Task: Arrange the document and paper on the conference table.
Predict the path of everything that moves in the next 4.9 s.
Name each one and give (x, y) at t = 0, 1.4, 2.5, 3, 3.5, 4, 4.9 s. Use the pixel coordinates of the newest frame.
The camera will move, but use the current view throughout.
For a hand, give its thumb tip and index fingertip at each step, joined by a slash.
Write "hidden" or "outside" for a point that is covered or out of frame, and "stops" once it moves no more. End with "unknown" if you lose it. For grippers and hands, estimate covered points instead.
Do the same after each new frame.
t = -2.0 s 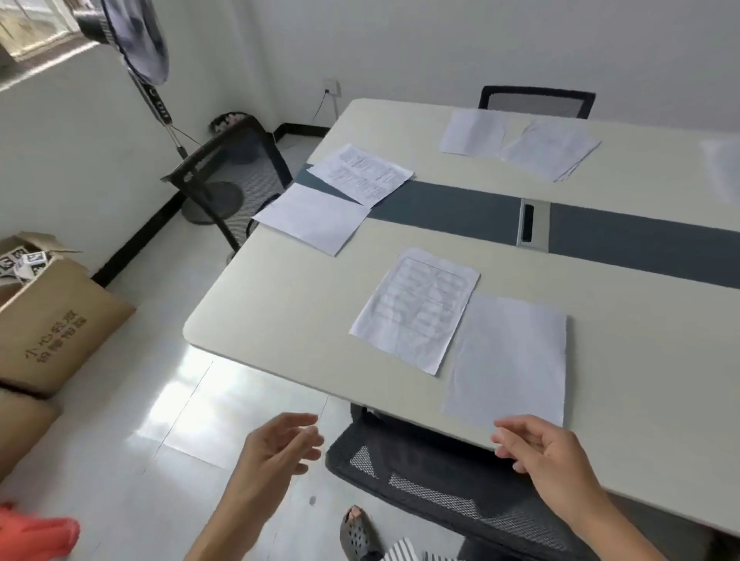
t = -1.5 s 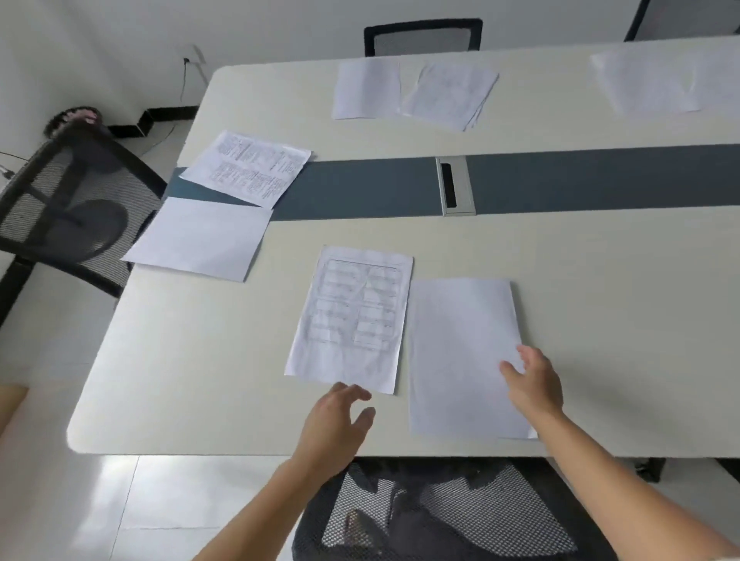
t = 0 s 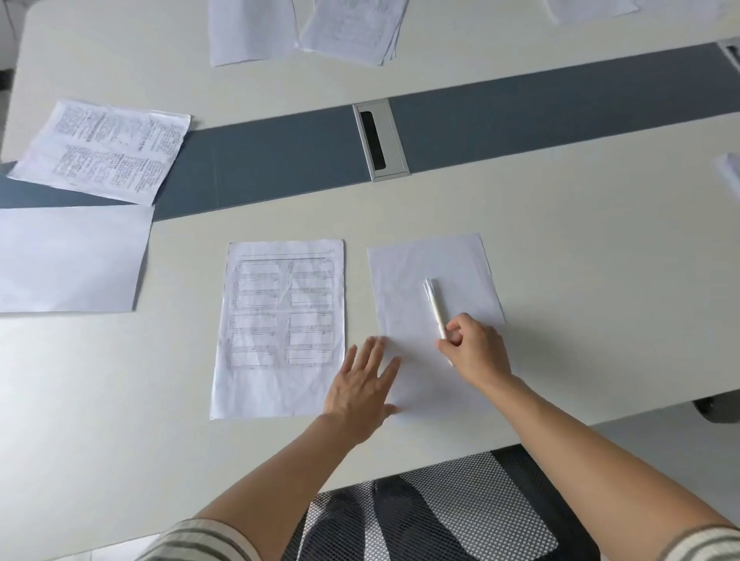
document printed with tables: (281, 326) (273, 288) (301, 346) (314, 340) stops
blank white sheet: (437, 318) (400, 349) (445, 324) stops
left hand: (397, 400)/(398, 349) (207, 329)/(206, 302) (291, 434)/(285, 381) (302, 426)/(296, 375) (292, 418)/(283, 381) outside outside
right hand: (443, 341)/(451, 330) (286, 307)/(280, 287) (416, 377)/(428, 334) (418, 374)/(430, 332) (415, 362)/(424, 334) (240, 544)/(232, 547) outside

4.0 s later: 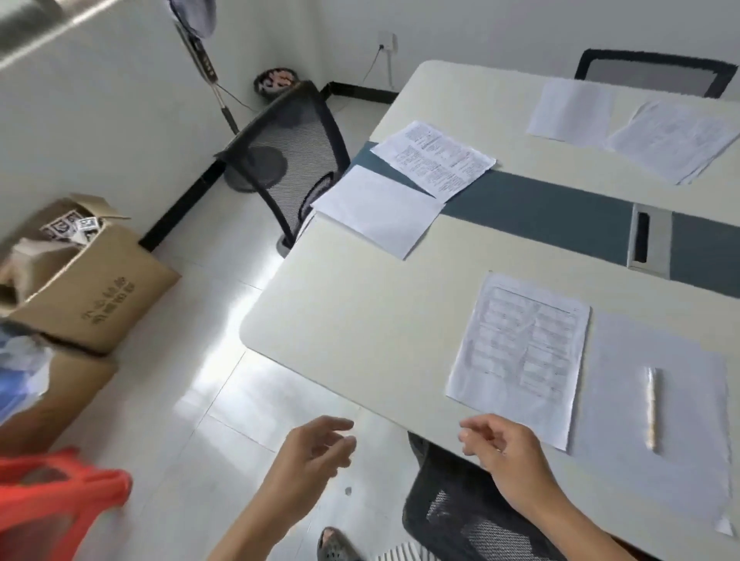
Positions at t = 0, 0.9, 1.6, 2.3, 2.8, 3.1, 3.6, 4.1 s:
two-column text document: (434, 160) (434, 160) (434, 160) (434, 160) (434, 160) (434, 160) (434, 160) (416, 160)
left hand: (356, 441)/(358, 430) outside outside (155, 45)/(165, 52) (287, 36)/(291, 36) (337, 29)/(340, 28) (374, 91)/(384, 98) (379, 126)/(395, 132)
right hand: (460, 436)/(458, 433) (119, 334)/(115, 329) (91, 168)/(92, 163) (210, 72)/(214, 67) (296, 84)/(299, 79) (302, 75)/(307, 73) (347, 120)/(352, 129) (401, 133)/(399, 142)

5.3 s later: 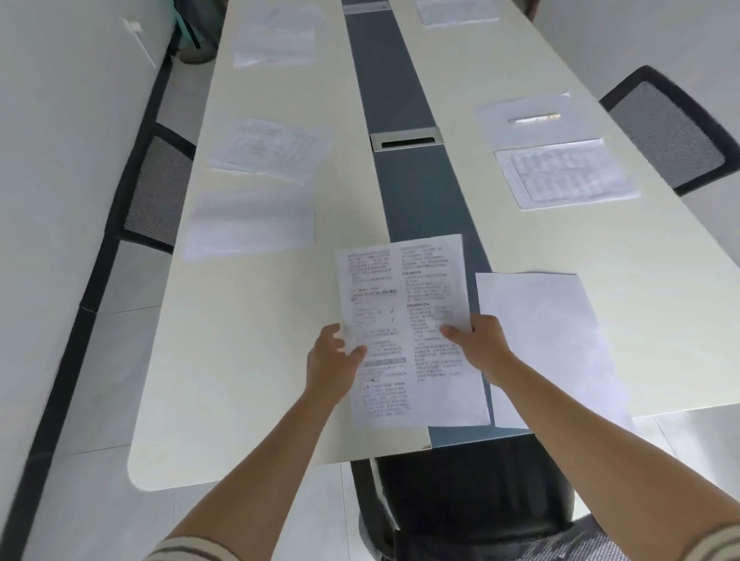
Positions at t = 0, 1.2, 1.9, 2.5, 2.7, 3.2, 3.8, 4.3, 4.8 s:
two-column text document: (410, 332) (397, 325) stops
blank white sheet: (550, 347) (541, 351) (512, 326) (510, 318) (513, 307) stops
black and clear pen: hidden hidden (571, 322) (542, 286) (513, 305) (522, 304) stops
left hand: (365, 345)/(345, 327) (452, 402)/(449, 375) (510, 413)/(508, 380) (516, 408)/(519, 374) (517, 402)/(518, 369) (486, 381)/(490, 349) (464, 381)/(459, 370) outside outside
right hand: (442, 326)/(444, 326) (583, 363)/(625, 352) (590, 350)/(579, 355) (548, 304)/(550, 296) (515, 320)/(521, 314) (528, 360)/(535, 317) (528, 361)/(523, 355) outside outside

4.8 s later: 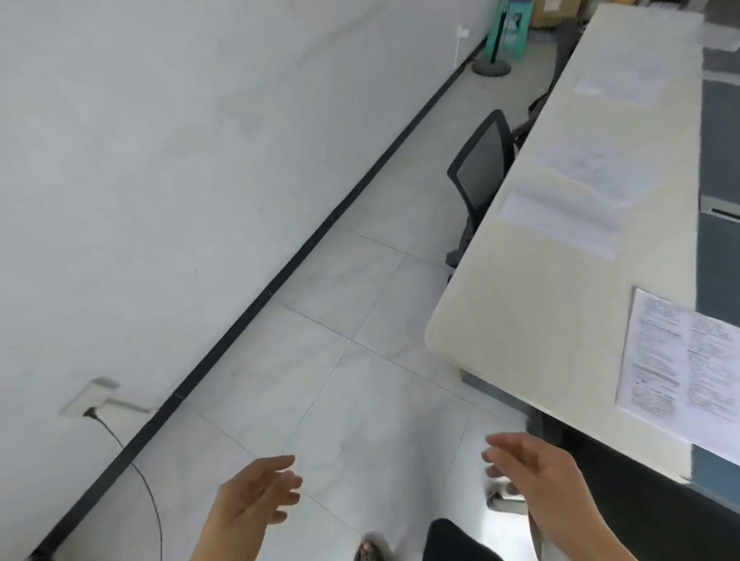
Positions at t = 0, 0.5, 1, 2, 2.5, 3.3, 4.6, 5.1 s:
wrinkled stack of printed pages: (599, 170) (599, 170) (599, 170) (599, 170) (599, 170) (581, 162) (608, 109) (589, 140)
left hand: (288, 481)/(299, 471) (295, 266)/(300, 261) (283, 150)/(290, 147) (461, 69)/(465, 71) (537, 68)/(541, 70) (557, 138)/(574, 146) (601, 98)/(611, 97) (580, 125)/(589, 132)
right hand: (489, 460)/(484, 451) (429, 269)/(424, 264) (400, 166)/(398, 161) (511, 112)/(512, 111) (536, 103)/(541, 101) (584, 159)/(574, 175) (589, 117)/(601, 116) (583, 156)/(585, 161)

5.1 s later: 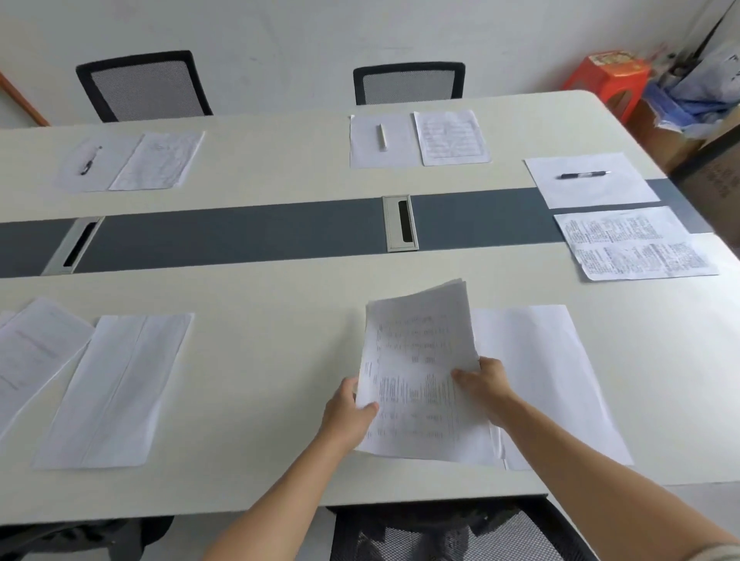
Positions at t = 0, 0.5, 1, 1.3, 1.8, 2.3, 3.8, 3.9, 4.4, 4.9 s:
wrinkled stack of printed pages: (424, 376) (407, 377) (406, 370) stops
blank white sheet: (547, 382) (547, 382) (547, 382) (547, 382) (551, 370) (492, 352) (525, 357) (524, 357) (529, 362) (529, 362)
black and white pen: hidden hidden hidden hidden hidden (553, 401) (531, 368) (530, 363) (528, 363) (538, 371)
left hand: (376, 403)/(364, 385) (374, 450)/(368, 425) (384, 439)/(370, 417) (380, 429)/(372, 410) (497, 424)/(484, 397) (455, 386)/(456, 367) (486, 451)/(498, 419) (487, 450)/(498, 418) (484, 454)/(496, 421) (409, 512)/(408, 498)
right hand: (456, 374)/(453, 371) (455, 425)/(462, 400) (463, 424)/(464, 416) (533, 392)/(549, 375) (589, 394)/(589, 401) (552, 392)/(566, 396) (525, 369)/(530, 374) (524, 364)/(528, 368) (526, 365)/(529, 360) (518, 459)/(512, 458)

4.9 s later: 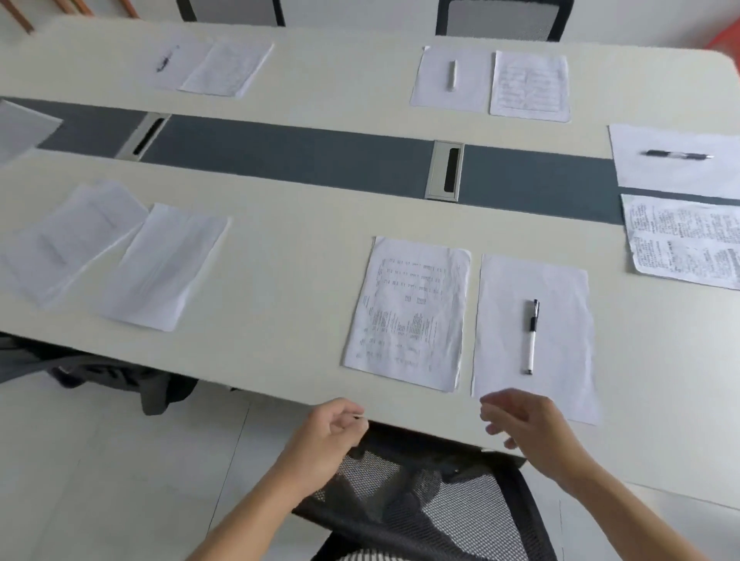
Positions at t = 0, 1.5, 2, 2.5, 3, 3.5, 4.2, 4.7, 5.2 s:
printed pages with comb-like diagram: (72, 239) (72, 239) (72, 239) (72, 239) (68, 243) (24, 203) outside (51, 234) (66, 246)
left hand: (367, 420)/(370, 410) outside outside outside outside/(15, 261) outside outside outside outside/(13, 267)
right hand: (485, 409)/(480, 407) outside outside outside (62, 231)/(83, 246) (3, 201)/(13, 202) outside (35, 230)/(51, 229) (41, 272)/(75, 253)

